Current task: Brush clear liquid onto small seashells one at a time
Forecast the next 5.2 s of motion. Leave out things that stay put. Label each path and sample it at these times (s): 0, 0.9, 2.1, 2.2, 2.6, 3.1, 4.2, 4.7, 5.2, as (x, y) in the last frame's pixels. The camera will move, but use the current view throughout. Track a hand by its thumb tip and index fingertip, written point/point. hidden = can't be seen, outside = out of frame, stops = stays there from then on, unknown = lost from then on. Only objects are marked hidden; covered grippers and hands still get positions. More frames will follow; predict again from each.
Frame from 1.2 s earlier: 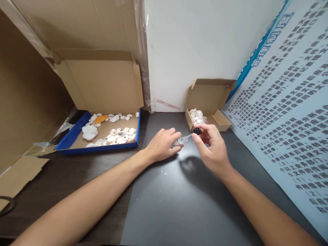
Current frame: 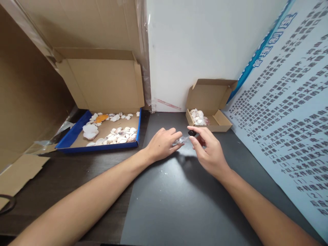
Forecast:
black bottle cap with applicator brush: (191, 134) (193, 135) (195, 138) stops
left hand: (184, 144)/(178, 140) (183, 142)/(175, 139) (181, 144)/(178, 138) (180, 143)/(178, 138) (181, 142)/(176, 138) (179, 142)/(175, 137) stops
right hand: (192, 137)/(187, 129) (192, 135)/(194, 133) (192, 138)/(197, 140) (193, 137)/(198, 140) (195, 136)/(200, 138) (199, 133)/(203, 135) (198, 131)/(203, 137) (196, 133)/(199, 136) (196, 133)/(202, 137)

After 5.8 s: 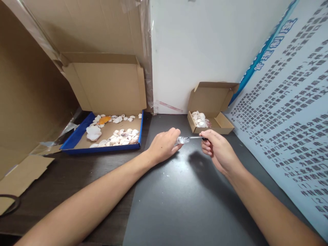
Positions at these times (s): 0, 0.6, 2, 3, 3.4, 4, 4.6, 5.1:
small clear glass bottle: (182, 140) (173, 126) (170, 126) stops
black bottle cap with applicator brush: (200, 137) (199, 134) (189, 145) (187, 147) (186, 146) (184, 148) (183, 154) (184, 155)
left hand: (181, 143)/(177, 138) (177, 130)/(171, 131) (171, 158)/(166, 157) (168, 158)/(170, 159) (171, 156)/(168, 153) (172, 154)/(167, 158) (171, 160)/(168, 161) (173, 161)/(169, 162)
right hand: (200, 132)/(204, 138) (203, 130)/(205, 134) (192, 142)/(193, 142) (187, 151)/(185, 144) (186, 149)/(184, 145) (186, 147)/(190, 155) (184, 150)/(194, 159) (185, 151)/(195, 159)

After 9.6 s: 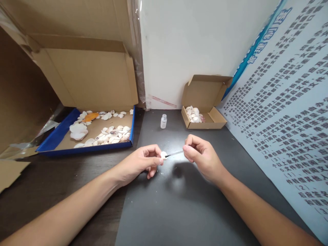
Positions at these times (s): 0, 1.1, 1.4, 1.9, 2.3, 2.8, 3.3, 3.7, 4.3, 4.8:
left hand: (166, 161)/(160, 161) (167, 159)/(160, 160) (167, 160)/(160, 161) (164, 153)/(158, 155) stops
right hand: (180, 147)/(192, 154) (175, 156)/(190, 160) (176, 157)/(190, 162) (178, 151)/(193, 157) (181, 148)/(193, 155) (178, 152)/(190, 156) (180, 149)/(190, 154) (179, 151)/(190, 155) stops

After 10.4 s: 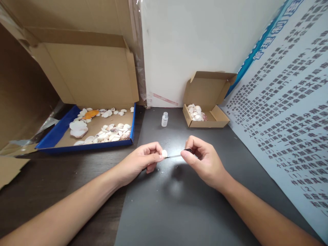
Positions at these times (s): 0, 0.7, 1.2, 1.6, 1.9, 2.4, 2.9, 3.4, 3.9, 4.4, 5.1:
black bottle cap with applicator brush: (181, 153) (182, 152) (182, 150) (183, 150) (182, 151) (182, 152) (188, 151) (181, 151) stops
small white seashell: (164, 154) (163, 152) (164, 150) (164, 150) (163, 149) (164, 149) (163, 149) (163, 149) stops
left hand: (166, 156)/(161, 158) (164, 156)/(158, 156) (165, 153)/(158, 156) (166, 152)/(159, 156) (165, 151)/(158, 155) (165, 151)/(160, 154) (164, 151)/(158, 154) (164, 150)/(158, 153) stops
right hand: (179, 151)/(193, 158) (180, 154)/(191, 158) (180, 152)/(192, 156) (181, 152)/(192, 156) (179, 153)/(192, 157) (178, 154)/(193, 157) (179, 152)/(193, 155) (181, 151)/(186, 157) stops

